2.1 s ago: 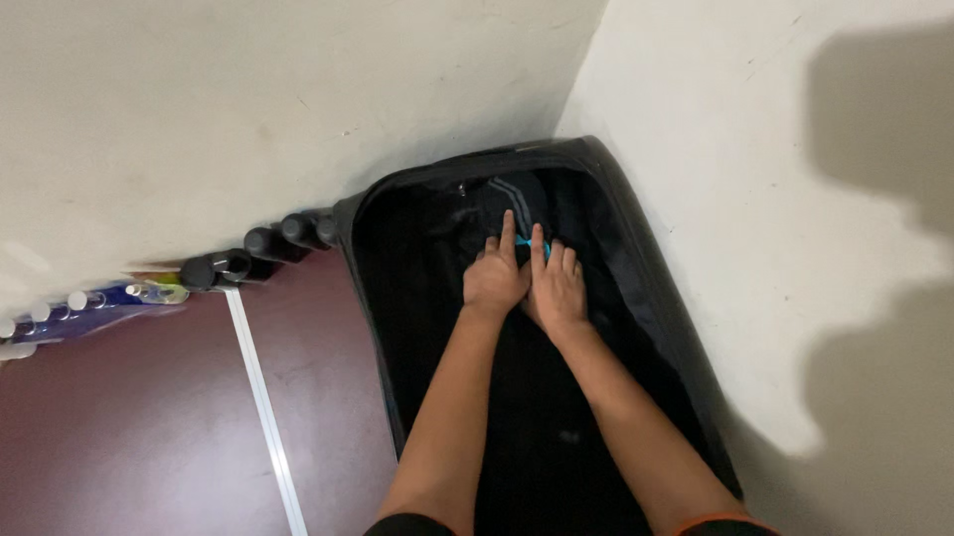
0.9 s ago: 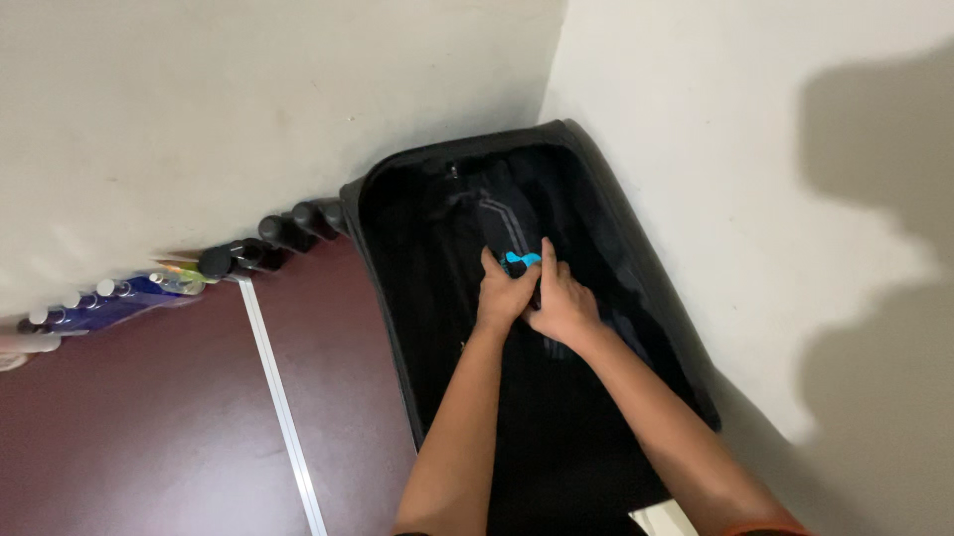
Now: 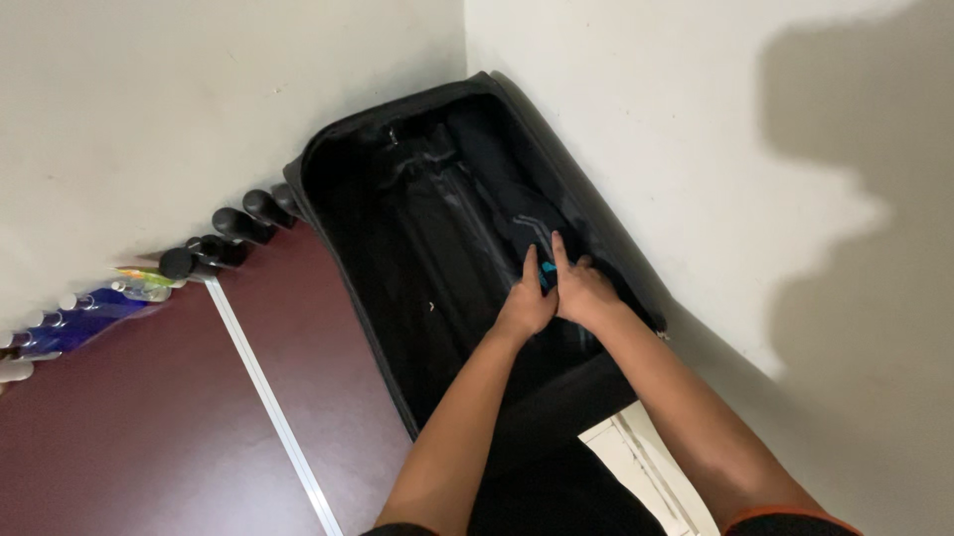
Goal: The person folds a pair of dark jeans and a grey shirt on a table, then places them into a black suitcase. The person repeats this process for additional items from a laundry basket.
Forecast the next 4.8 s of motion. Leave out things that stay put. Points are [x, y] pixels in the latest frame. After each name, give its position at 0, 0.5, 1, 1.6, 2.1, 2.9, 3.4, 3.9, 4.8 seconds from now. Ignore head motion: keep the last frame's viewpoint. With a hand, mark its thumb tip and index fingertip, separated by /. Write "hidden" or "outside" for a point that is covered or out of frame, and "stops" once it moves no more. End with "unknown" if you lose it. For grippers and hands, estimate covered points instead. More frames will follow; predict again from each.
rolled dark garment with turquoise logo: [549, 271] [549, 263] [554, 278] [558, 265] [551, 261] [560, 261] [552, 257] [560, 258] [533, 259]
left hand: [555, 291]/[527, 242] [559, 305]/[536, 240] [561, 317]/[546, 251] [567, 315]/[548, 242] [582, 326]/[555, 247] [572, 330]/[555, 257] [564, 315]/[541, 268] [553, 313]/[537, 277] [393, 385]/[369, 352]
right hand: [557, 306]/[559, 231] [563, 295]/[557, 229] [579, 341]/[560, 258] [585, 318]/[569, 253] [585, 308]/[583, 247] [580, 318]/[556, 259] [578, 287]/[565, 246] [585, 306]/[572, 251] [408, 368]/[413, 325]

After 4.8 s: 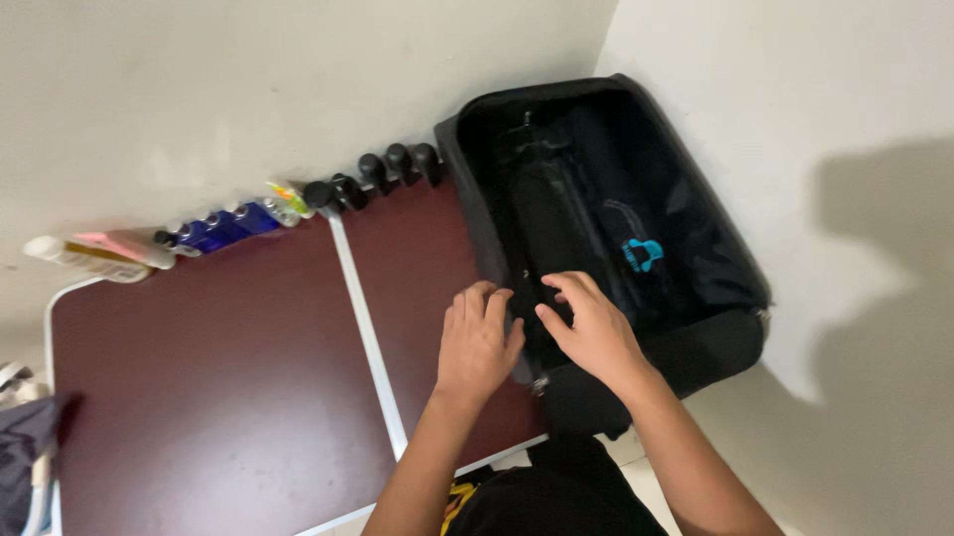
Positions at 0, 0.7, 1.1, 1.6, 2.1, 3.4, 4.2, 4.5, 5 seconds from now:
left hand: [518, 324]/[507, 291] [382, 439]/[374, 412] [369, 526]/[360, 498] outside outside outside outside outside outside
right hand: [538, 310]/[546, 277] [403, 433]/[410, 399] outside/[376, 497] outside outside outside outside outside outside

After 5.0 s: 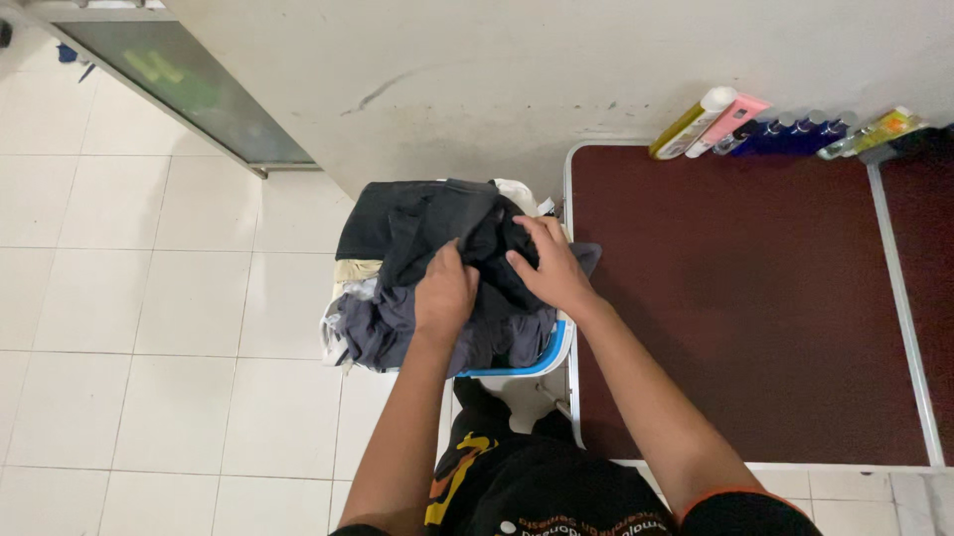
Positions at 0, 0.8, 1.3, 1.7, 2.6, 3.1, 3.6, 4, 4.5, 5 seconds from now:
dark jeans: [447, 238] [461, 237] [566, 239] [628, 274] [759, 369] [851, 353] [849, 338] [816, 316] [811, 312] [786, 306]
left hand: [470, 267]/[454, 240] [436, 253]/[415, 225] [554, 267]/[527, 220] [618, 311]/[606, 263] [729, 419]/[687, 348] [831, 423]/[798, 357] [814, 375]/[755, 296] [705, 263]/[662, 244] [743, 347]/[758, 290] [716, 318]/[721, 293]
right hand: [509, 255]/[515, 215] [519, 233]/[523, 217] [638, 228]/[646, 210] [686, 284]/[692, 268] [850, 410]/[862, 404] [936, 374]/[952, 368] [897, 346]/[931, 323] [903, 332]/[915, 327] [950, 317]/outside [948, 320]/[953, 319]

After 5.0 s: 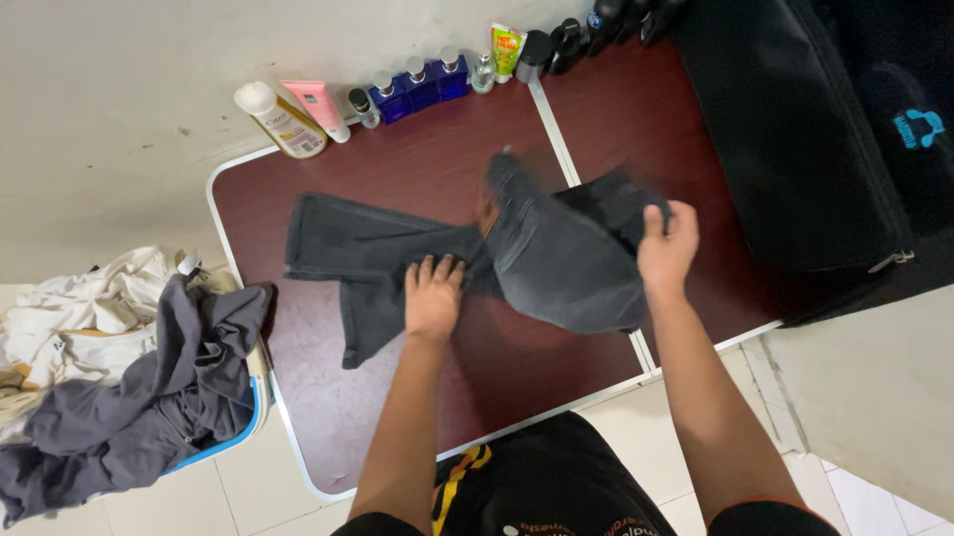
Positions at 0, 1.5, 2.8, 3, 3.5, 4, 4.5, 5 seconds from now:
dark jeans: [499, 256] [495, 282] [494, 297] [496, 295] [497, 231] [515, 277] [524, 270] [515, 272]
left hand: [459, 285]/[458, 258] [454, 285]/[432, 238] [446, 281]/[436, 242] [442, 267]/[431, 250] [385, 248]/[374, 235] [437, 262]/[385, 213] [470, 244]/[475, 207] [463, 238]/[462, 222]
right hand: [650, 210]/[659, 205] [566, 261]/[620, 212] [632, 257]/[642, 209] [597, 239]/[577, 210] [696, 217]/[702, 211] [640, 356]/[664, 339] [674, 258]/[674, 250] [664, 242]/[659, 235]

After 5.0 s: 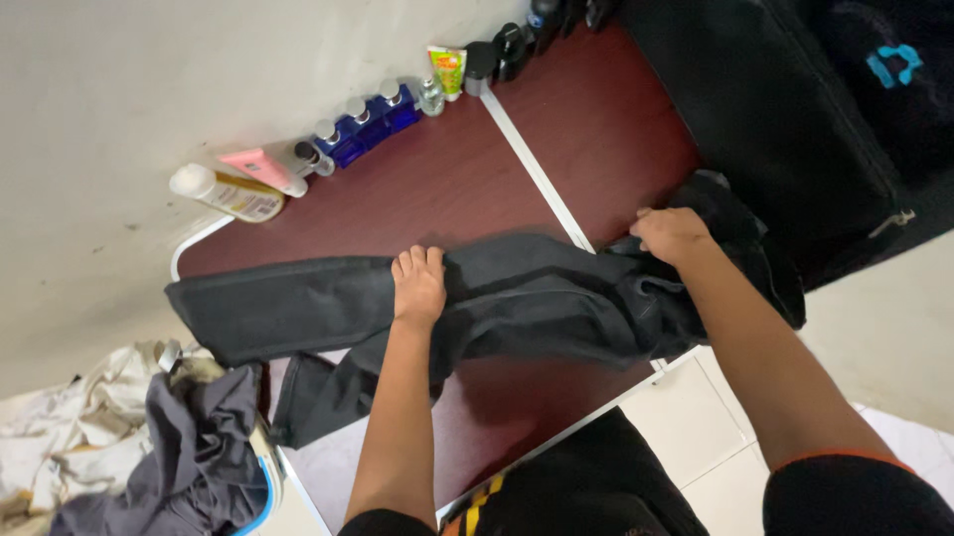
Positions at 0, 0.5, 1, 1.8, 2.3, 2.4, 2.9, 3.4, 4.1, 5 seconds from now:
dark jeans: [499, 295] [491, 231] [494, 213] [525, 253] [536, 251] [542, 253] [507, 260] [525, 250] [510, 249] [466, 293]
left hand: [441, 270]/[437, 254] [399, 248]/[372, 221] [492, 306]/[466, 277] [492, 399]/[479, 377] [487, 345]/[467, 310] [488, 344]/[476, 317] [479, 326]/[447, 287] [488, 356]/[421, 322] [355, 403]/[306, 417] [319, 459]/[312, 451]
right hand: [644, 238]/[638, 231] [610, 138]/[611, 126] [607, 171]/[609, 160] [711, 246]/[727, 219] [627, 239]/[626, 213] [605, 245]/[594, 223] [591, 234]/[577, 226] [622, 286]/[637, 238] [507, 355]/[497, 316] [446, 377]/[420, 367]

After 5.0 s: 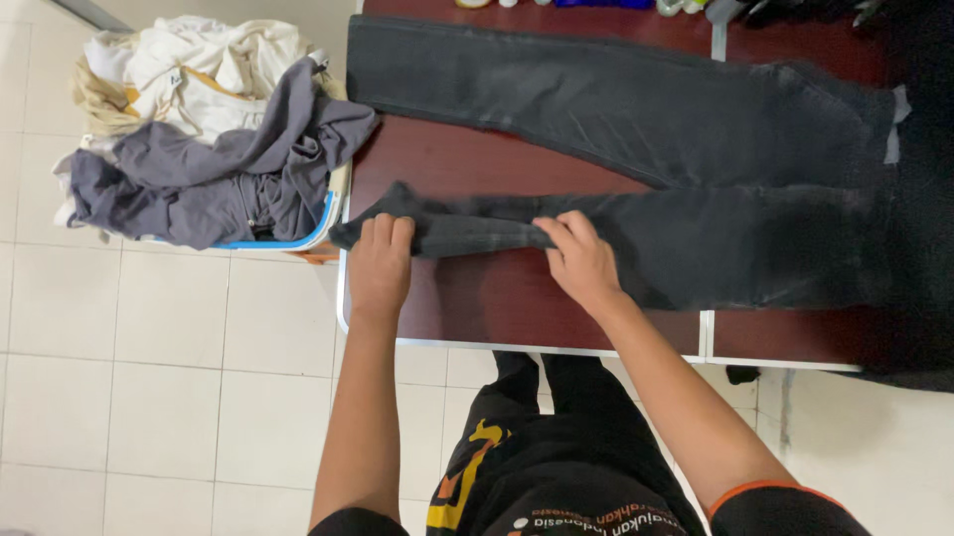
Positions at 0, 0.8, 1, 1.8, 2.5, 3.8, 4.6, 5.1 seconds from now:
dark jeans: [641, 179] [648, 191] [639, 190] [654, 191] [657, 201] [660, 133] [625, 116] [596, 103]
left hand: [407, 241]/[409, 229] [372, 258]/[330, 230] [351, 244]/[342, 248] [507, 294]/[482, 238] [544, 306]/[538, 266] [490, 123]/[446, 97] [452, 105]/[430, 73] [461, 149]/[433, 110]
right hand: [553, 249]/[539, 224] [574, 269]/[578, 232] [581, 265]/[588, 230] [610, 277]/[630, 235] [751, 330]/[764, 294] [824, 147]/[846, 142] [774, 79]/[809, 49] [571, 169]/[576, 116]

